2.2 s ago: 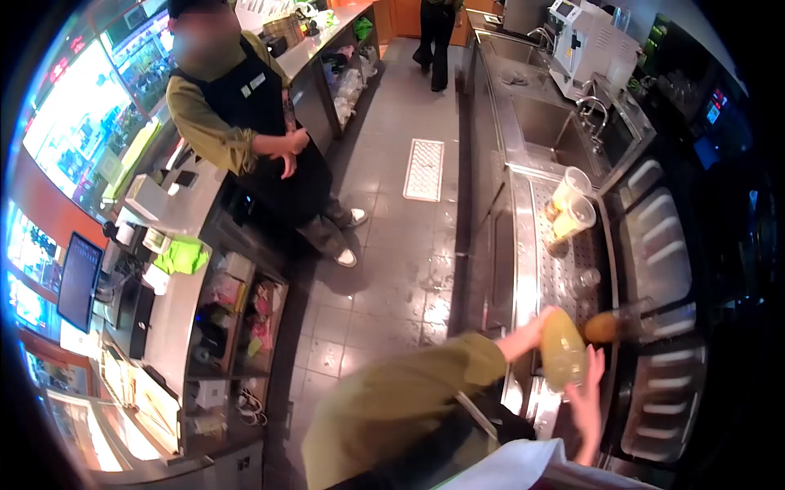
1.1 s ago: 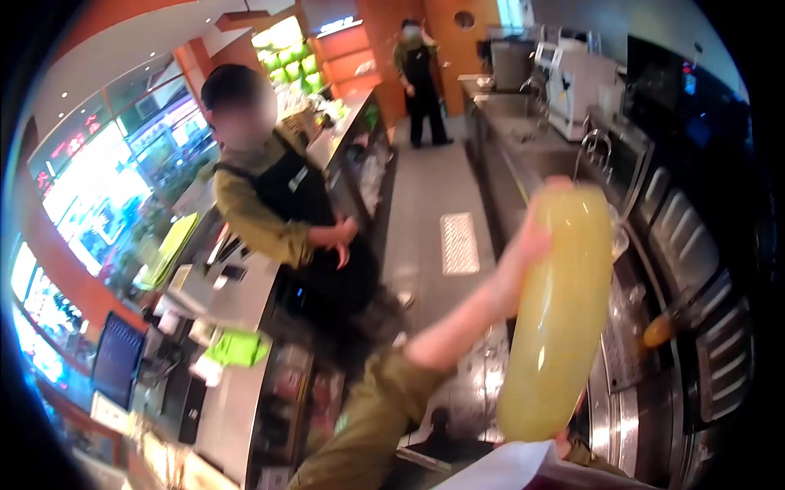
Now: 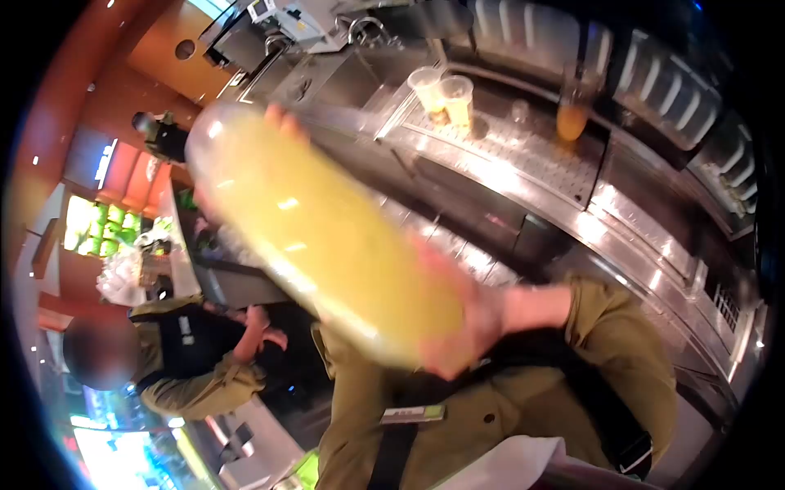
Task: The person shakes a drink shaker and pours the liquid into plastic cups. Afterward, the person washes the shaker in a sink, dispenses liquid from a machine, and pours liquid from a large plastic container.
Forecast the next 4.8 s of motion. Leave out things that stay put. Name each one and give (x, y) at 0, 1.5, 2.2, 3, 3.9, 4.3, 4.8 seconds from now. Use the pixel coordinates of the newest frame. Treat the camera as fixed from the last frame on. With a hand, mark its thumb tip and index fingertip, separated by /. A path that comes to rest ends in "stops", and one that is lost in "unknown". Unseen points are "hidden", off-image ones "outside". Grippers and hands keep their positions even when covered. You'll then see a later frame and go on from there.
clear plastic drink shaker: (325, 239) (422, 64) (397, 84) (312, 178) (253, 187) (313, 163) (312, 195)
left hand: (200, 170)/(251, 101) (292, 13)/(328, 13) (226, 33)/(274, 5) (177, 155)/(203, 117) (200, 160)/(219, 94) (256, 106)/(297, 66) (281, 100)/(299, 80)
right hand: (454, 349)/(401, 229) (556, 169)/(486, 81) (531, 242)/(493, 87) (462, 324)/(393, 161) (338, 290)/(308, 240) (350, 288)/(310, 256) (322, 287)/(319, 197)

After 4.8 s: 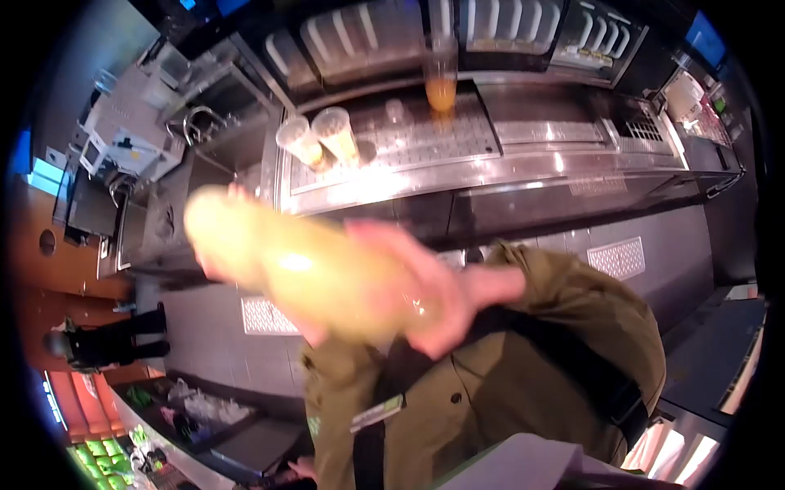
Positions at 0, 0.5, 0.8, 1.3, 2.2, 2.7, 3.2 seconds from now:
clear plastic drink shaker: (307, 269) (267, 205) (299, 198) (372, 184) (436, 129) (419, 118) (385, 141)
small clear shaker cap: hidden hidden hidden hidden (449, 96) (411, 90) (422, 89)
left hand: (205, 210)/(214, 183) (197, 182)/(196, 171) (200, 186)/(217, 165) (267, 163)/(262, 146) (409, 172)/(437, 162) (447, 138)/(391, 125) (414, 149)/(363, 131)
right hand: (388, 325)/(345, 246) (368, 256)/(306, 179) (383, 242)/(331, 154) (417, 132)/(385, 83) (442, 89)/(423, 92) (408, 102)/(407, 87) (433, 101)/(422, 87)

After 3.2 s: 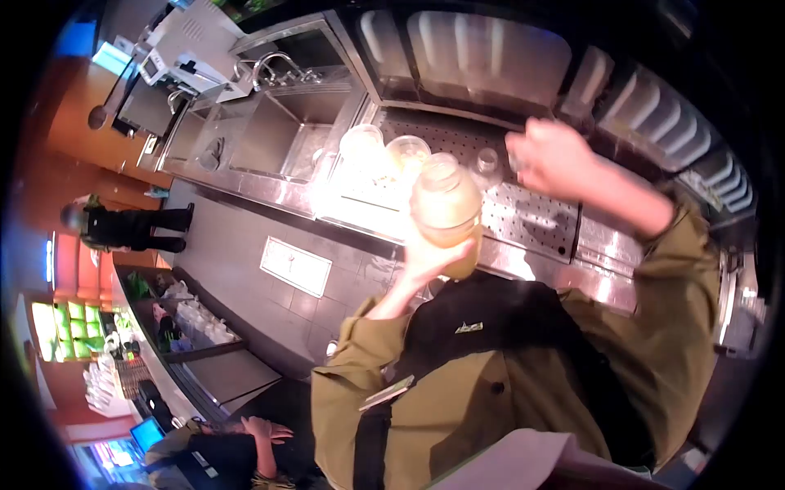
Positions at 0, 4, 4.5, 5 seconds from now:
clear plastic drink shaker: (445, 214) (387, 237) (371, 240) (381, 221)
small clear shaker cap: (518, 159) (500, 223) stops
clear plastic cup: (406, 159) (441, 187) (433, 177) (435, 161)
left hand: (473, 245)/(425, 184) (397, 221)/(401, 203) (387, 212)/(396, 192) (390, 222)/(397, 174)
right hand: (525, 180)/(520, 158) (433, 209)/(454, 172) (429, 202)/(449, 160) (433, 188)/(454, 150)

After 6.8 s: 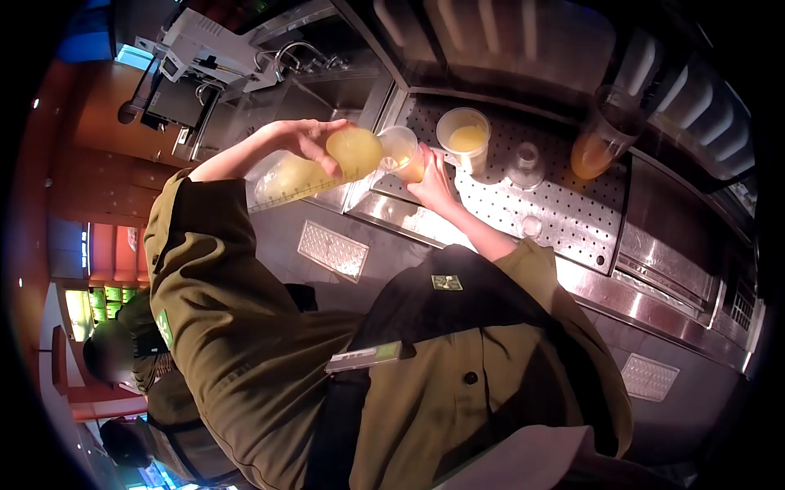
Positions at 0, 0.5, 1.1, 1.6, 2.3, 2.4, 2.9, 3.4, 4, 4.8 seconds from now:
clear plastic drink shaker: (314, 169) (310, 161) (313, 162) (315, 165) (301, 166) (299, 164) (298, 159) (296, 153) (284, 149) (296, 160)
left hand: (335, 177)/(357, 133) (328, 178)/(360, 123) (329, 180)/(360, 121) (328, 183)/(354, 122) (323, 185)/(358, 122) (322, 183)/(356, 121) (326, 179)/(363, 124) (322, 175)/(360, 120) (310, 171)/(352, 109) (317, 180)/(355, 124)

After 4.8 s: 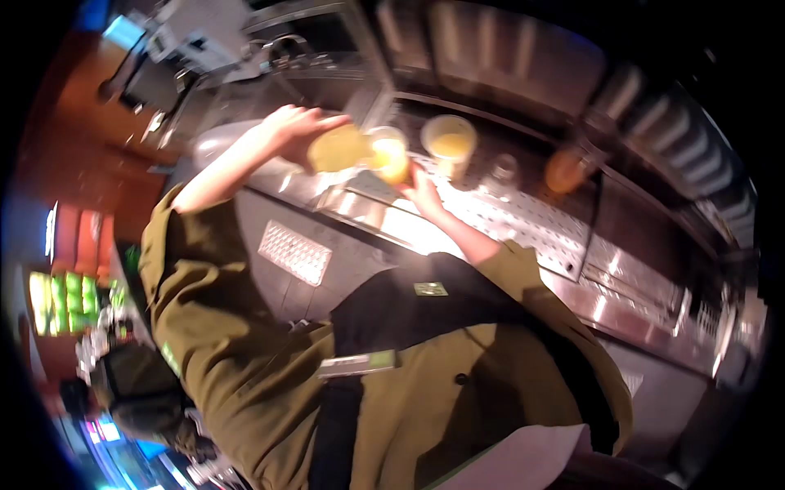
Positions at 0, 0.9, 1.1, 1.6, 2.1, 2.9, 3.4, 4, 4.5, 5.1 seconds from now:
clear plastic drink shaker: (285, 149) (284, 148) (285, 152) (287, 170) (294, 178) (301, 195) (337, 224) (341, 183) (324, 160) (322, 167)
clear plastic cup: (449, 145) (449, 145) (449, 145) (449, 145) (450, 142) (442, 158) (430, 185) stops
left hand: (303, 172)/(348, 119) (305, 170)/(347, 113) (305, 172)/(344, 113) (306, 185)/(332, 121) (309, 197)/(326, 128) (320, 206)/(322, 136) (352, 235)/(371, 161) (355, 205)/(394, 143) (341, 190)/(401, 131) (345, 204)/(401, 150)
right hand: (397, 185)/(405, 157) (398, 184)/(409, 156) (401, 189)/(414, 162) (442, 168)/(491, 128) (433, 166)/(463, 141) (430, 184)/(457, 141) (418, 214)/(439, 161) (421, 219)/(443, 169) (429, 222)/(451, 166) (435, 220)/(448, 180)

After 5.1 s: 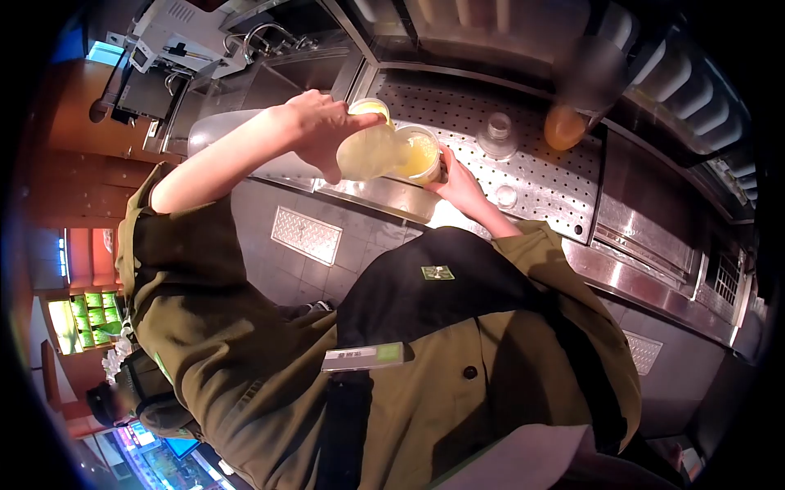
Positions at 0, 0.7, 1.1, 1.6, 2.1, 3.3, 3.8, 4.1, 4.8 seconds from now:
clear plastic drink shaker: (297, 147) (287, 141) (275, 147) (263, 149) (281, 153) (277, 162) (275, 168) (274, 169) (283, 171)
clear plastic cup: (416, 156) (410, 154) (397, 158) stops
clear plastic cup: (370, 113) (370, 113) (370, 113) (370, 113) (370, 113) (385, 102) (393, 106) (396, 109) (412, 110)
left hand: (323, 180)/(377, 119) (313, 173)/(368, 111) (299, 177)/(353, 115) (293, 177)/(354, 112) (311, 174)/(370, 129) (306, 180)/(352, 129) (303, 182)/(348, 132) (302, 184)/(348, 133) (307, 194)/(350, 132)
right hand: (428, 188)/(439, 145) (411, 184)/(425, 140) (397, 187)/(414, 142) (399, 190)/(413, 140) (417, 136)/(416, 105) (387, 124)/(382, 93) (392, 126)/(390, 83) (398, 127)/(399, 83) (415, 134)/(411, 108)

